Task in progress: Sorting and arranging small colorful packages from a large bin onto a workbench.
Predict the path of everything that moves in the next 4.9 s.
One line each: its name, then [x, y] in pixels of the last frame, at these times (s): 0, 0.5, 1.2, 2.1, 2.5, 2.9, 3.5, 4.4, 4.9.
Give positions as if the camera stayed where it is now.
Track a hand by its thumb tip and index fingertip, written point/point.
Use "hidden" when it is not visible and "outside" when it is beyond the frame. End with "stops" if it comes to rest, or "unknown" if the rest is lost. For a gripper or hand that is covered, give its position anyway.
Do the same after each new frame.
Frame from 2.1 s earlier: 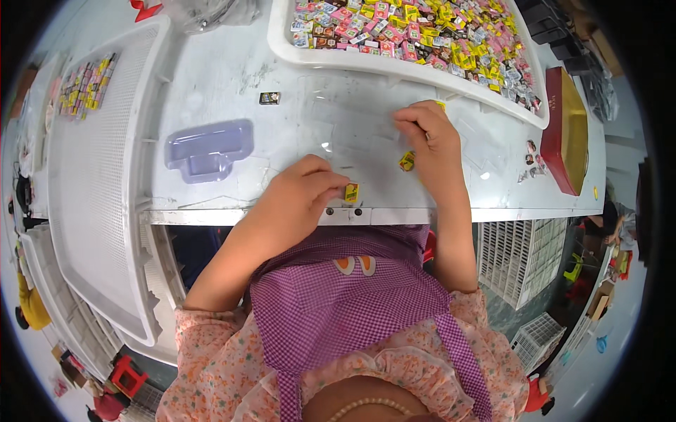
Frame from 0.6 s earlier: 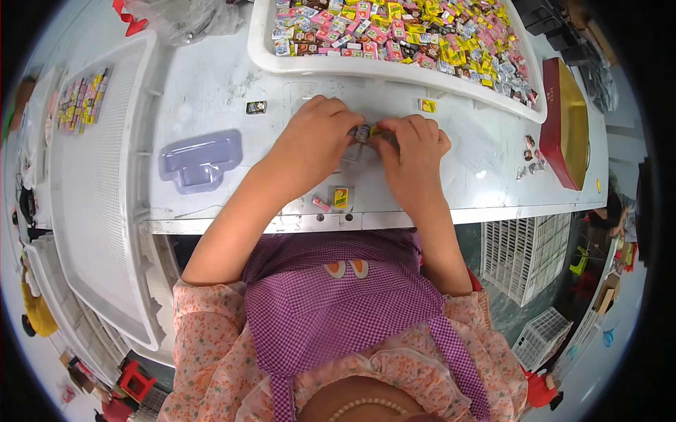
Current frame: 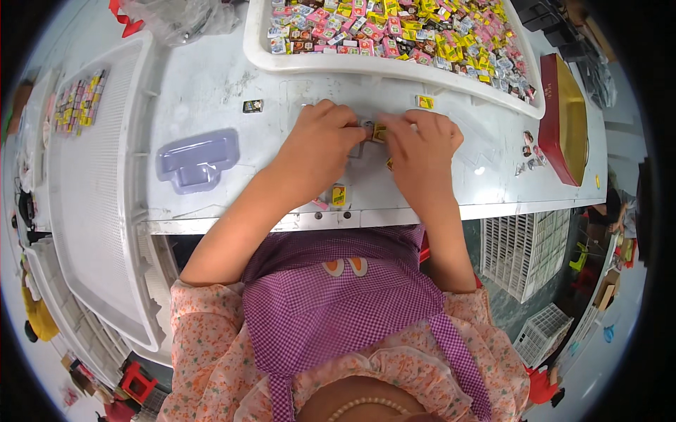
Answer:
small yellow package: [338, 195] [344, 169] [352, 131] [358, 129] stops
left hand: [341, 146]/[361, 135] [339, 219]/[348, 200] [346, 138]/[355, 126] [298, 55]/[309, 40] [295, 52]/[289, 42] [295, 34]/[299, 27] [294, 45]/[295, 36] [339, 124]/[337, 117] [337, 148]/[337, 136]
right hand: [402, 138]/[388, 124] [395, 176]/[403, 152] [393, 175]/[396, 154] [411, 157]/[416, 136] [389, 48]/[400, 38] [421, 42]/[421, 41] [398, 52]/[408, 47] [362, 171]/[364, 162] [367, 175]/[358, 163]

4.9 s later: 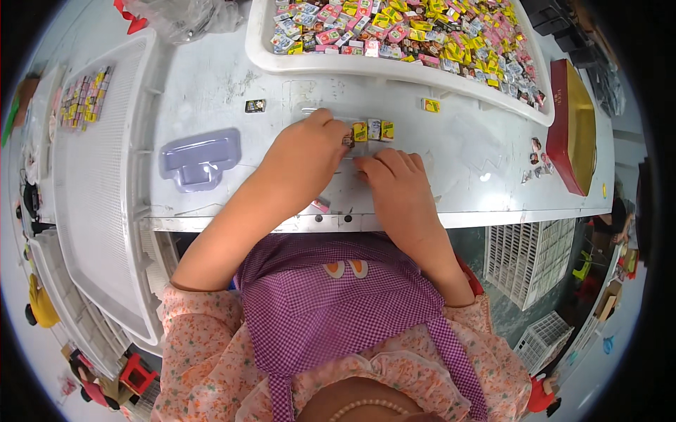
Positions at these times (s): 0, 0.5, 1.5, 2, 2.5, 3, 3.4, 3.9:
clear plastic blister tray: [355, 146] [351, 138] [344, 130] [344, 133] [342, 132] [311, 108] stops
small yellow package: [360, 132] [360, 132] [353, 124] [354, 125] [349, 123] hidden hidden hidden
small brown package: [348, 137] [349, 124] [340, 117] [342, 121] [337, 120] [341, 115] stops
small black package: hidden hidden [409, 143] [402, 147] [375, 166] [346, 139] [314, 143] [320, 147]
left hand: [340, 150]/[340, 137] [329, 128]/[331, 119] [315, 111]/[324, 97] [323, 124]/[344, 102] [323, 124]/[341, 106] [335, 149]/[340, 125] [304, 116]/[320, 105] [302, 146]/[300, 117]
right hand: [370, 178]/[360, 166] [370, 172]/[364, 161] [416, 137]/[408, 128] [411, 140]/[403, 132] [380, 161]/[376, 153] [351, 147]/[345, 128] [325, 135]/[326, 116] [317, 157]/[322, 133]

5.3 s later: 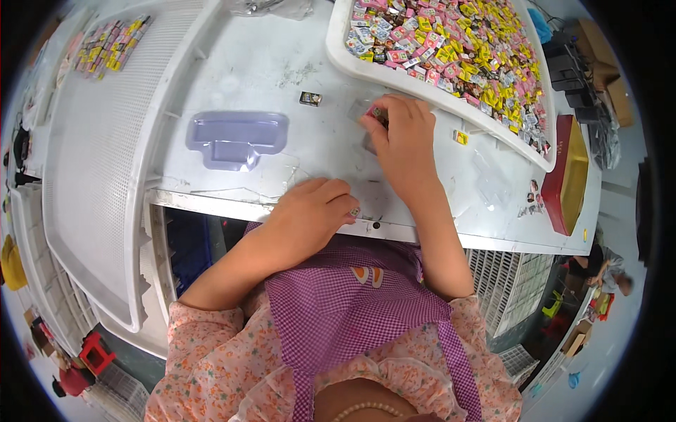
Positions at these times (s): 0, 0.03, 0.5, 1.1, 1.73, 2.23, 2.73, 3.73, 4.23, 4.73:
clear plastic blister tray: [369, 116] [369, 116] [365, 124] [362, 137] [359, 138] [357, 138] [359, 141] [384, 141] stops
small pink package: hidden hidden [349, 124] [362, 117] [358, 120] [359, 118] [358, 116] [356, 114] [356, 114] hidden
small yellow package: [430, 180] [430, 180] [430, 180] [430, 180] [430, 180] [430, 180] [430, 180] [419, 179] [404, 164] [392, 159]
small black package: [309, 98] [309, 98] [309, 98] [309, 98] [309, 98] [311, 84] stops
small black package: [353, 212] [353, 212] [332, 203] [332, 203] [332, 203] [332, 203] [332, 203] [338, 205] [376, 151] [378, 157]
left hand: [349, 224]/[352, 209] [349, 222]/[352, 208] [339, 135]/[351, 114] [346, 131]/[354, 111] [316, 142]/[352, 111] [309, 140]/[351, 114] [326, 150]/[355, 117] [329, 213]/[344, 192] [369, 166]/[378, 144] [363, 160]/[375, 144]
right hand: [364, 125]/[376, 110] [364, 124]/[376, 109] [367, 132]/[368, 115] [352, 158]/[370, 112] unknown

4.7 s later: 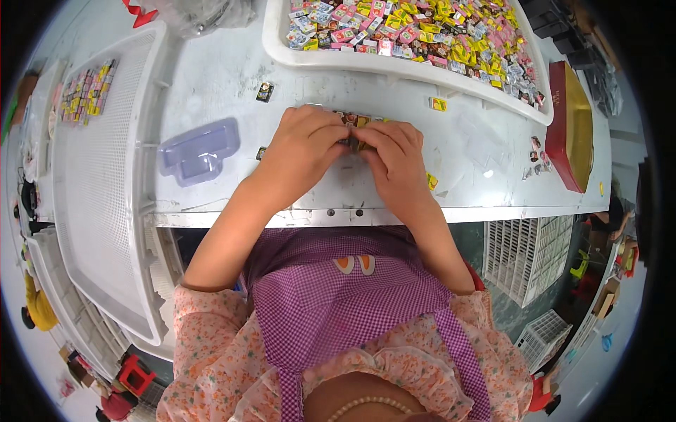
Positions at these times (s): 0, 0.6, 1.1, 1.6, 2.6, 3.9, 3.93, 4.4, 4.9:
clear plastic blister tray: [352, 128] [351, 127] [349, 131] [350, 128] [350, 130] [348, 124] [347, 124] [348, 126] [330, 114]
small yellow package: [390, 122] [390, 121] [387, 127] [392, 127] [392, 127] hidden hidden hidden [369, 102]
small gray-white package: [377, 120] [377, 119] [375, 122] [379, 125] [379, 125] hidden hidden hidden [357, 102]
small yellow package: [364, 119] [363, 120] [361, 124] [366, 123] [366, 123] hidden hidden hidden [345, 103]
small pink package: hidden hidden [312, 118] [313, 117] [315, 117] [315, 117] [315, 117] [304, 114] [294, 111]
small yellow package: [361, 142] hidden hidden [365, 143] [365, 143] hidden hidden [365, 138] [350, 123]
small brown package: [352, 116] [351, 120] [349, 124] [353, 121] [353, 121] hidden hidden [353, 118] [333, 105]
small brown package: [340, 113] [339, 117] [337, 122] [341, 119] [341, 119] [341, 119] [341, 119] [340, 118] [320, 106]
small pink package: [327, 111] [326, 114] [325, 119] [328, 119] [328, 119] [328, 119] [328, 119] [326, 118] [308, 109]
small black package: [349, 142] [350, 143] [350, 142] [350, 142] [350, 142] hidden hidden [353, 139] [337, 124]
small pink package: hidden hidden hidden hidden hidden hidden hidden [340, 136] [327, 126]
left hand: [337, 149]/[344, 130] [335, 156]/[345, 142] [324, 170]/[343, 147] [304, 142]/[321, 106] [308, 130]/[307, 86] [320, 165]/[331, 138] [318, 163]/[328, 135] [306, 114]/[297, 85] [278, 107]/[281, 93]
right hand: [367, 152]/[357, 130] [366, 155]/[360, 139] [366, 178]/[357, 149] [442, 58]/[441, 49] [434, 57]/[431, 50] [346, 172]/[342, 128] [345, 173]/[342, 127] [353, 165]/[368, 106] [372, 142]/[390, 96]

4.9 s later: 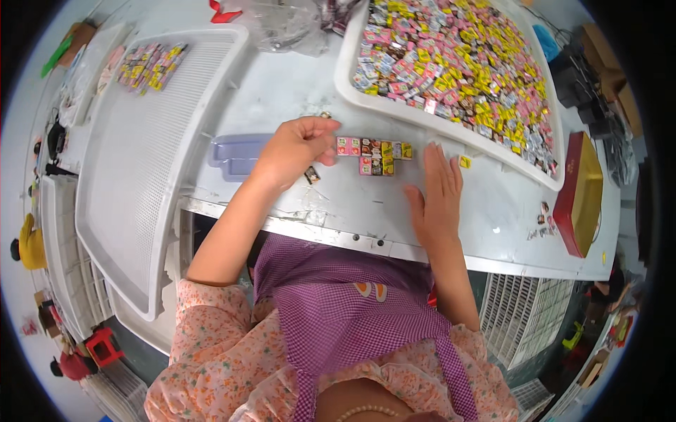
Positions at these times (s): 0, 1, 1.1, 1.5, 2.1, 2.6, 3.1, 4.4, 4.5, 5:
clear plastic blister tray: [372, 155] [232, 110] [196, 107] [163, 150] [182, 137] [179, 139] [191, 128] [156, 74] [153, 75] hidden
small yellow package: [407, 152] [260, 79] [216, 77] [182, 152] [182, 161] [176, 165] [178, 154] hidden hidden hidden
small gray-white package: [397, 150] [251, 87] [209, 85] [175, 150] [181, 152] [178, 156] [183, 146] hidden hidden hidden
small yellow package: [387, 149] [242, 95] [202, 93] [168, 148] [182, 143] [180, 146] [187, 137] hidden hidden hidden
small pink package: [343, 146] [200, 129] [168, 126] [143, 142] [186, 112] [187, 112] [208, 104] hidden hidden hidden
small yellow package: [388, 167] [251, 104] [211, 100] [165, 160] [173, 143] [169, 145] [180, 132] hidden hidden hidden
small brown package: [376, 148] [231, 103] [193, 101] [162, 146] [184, 135] [182, 138] [194, 129] hidden hidden hidden
small brown package: [365, 147] [220, 112] [184, 110] [156, 144] [184, 126] [184, 130] [199, 121] hidden hidden hidden
small pink package: [355, 147] [211, 121] [177, 118] [149, 143] [186, 119] [185, 120] [204, 113] hidden hidden hidden
small black package: [376, 166] [241, 115] [203, 110] [158, 159] [174, 135] [170, 137] [185, 123] hidden hidden hidden
small pink package: [365, 166] [232, 124] [195, 118] [152, 157] [176, 127] [173, 129] [190, 115] hidden hidden hidden
left hand: [331, 138]/[334, 127] [182, 135]/[188, 123] [155, 133]/[160, 122] [137, 131]/[143, 125] [160, 136]/[153, 141] [160, 141]/[161, 148] [162, 115]/[164, 118] [149, 64]/[148, 65] [148, 63]/[147, 63] [167, 79]/[170, 58]
right hand: [402, 187]/[426, 150] [416, 185]/[425, 157] [416, 186]/[424, 157] [421, 186]/[426, 157] [423, 187]/[427, 159] [415, 189]/[420, 160] [425, 193]/[426, 162] stops

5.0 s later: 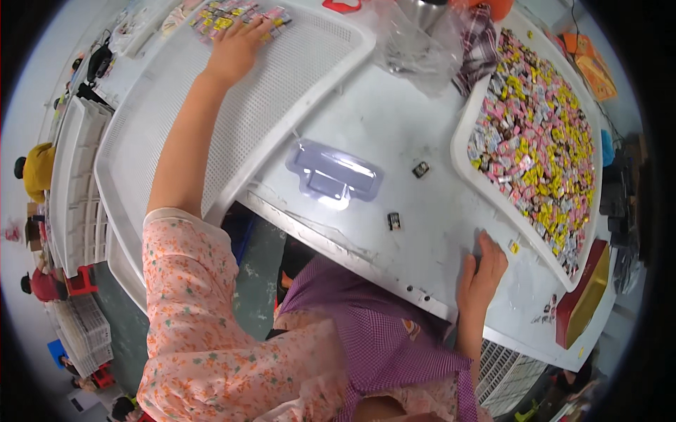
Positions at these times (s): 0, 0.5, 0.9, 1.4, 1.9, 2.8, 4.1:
purple plastic blister tray: [334, 172] [359, 179] [368, 169] [391, 183] stops
small yellow package: hidden hidden [477, 290] [477, 290] [476, 277] [472, 250] [462, 264]
small yellow package: [513, 246] [513, 246] [513, 246] [513, 246] [513, 246] [513, 246] [502, 259]
small black package: [394, 220] [394, 220] [394, 220] hidden hidden hidden [456, 260]
clear plastic blister tray: hidden hidden [533, 307] [531, 296] [472, 274] [462, 251] [462, 251]
left hand: [259, 43]/[270, 22] [337, 212]/[364, 174] [346, 186]/[361, 148] [379, 232]/[402, 222] [384, 212]/[400, 204] [413, 180]/[425, 172] [445, 264]/[456, 254]
right hand: [469, 259]/[481, 238] [477, 276]/[481, 266] [504, 299]/[523, 289] [513, 303]/[518, 299] [454, 288]/[469, 275] [459, 255]/[471, 239] [491, 260]/[500, 248]

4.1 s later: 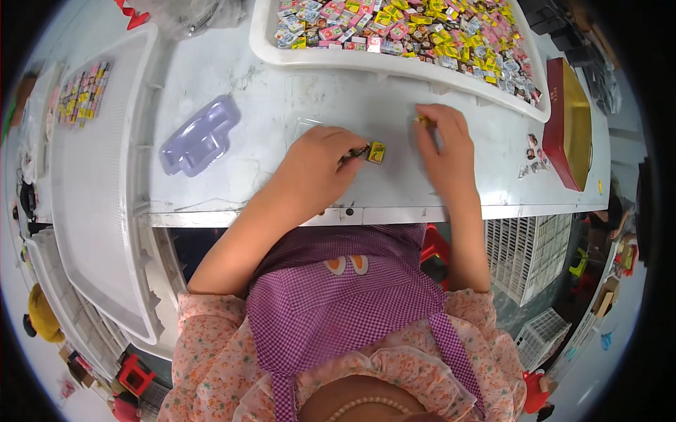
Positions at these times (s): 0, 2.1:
left hand: [354, 163]/[362, 146] [353, 159]/[340, 148]

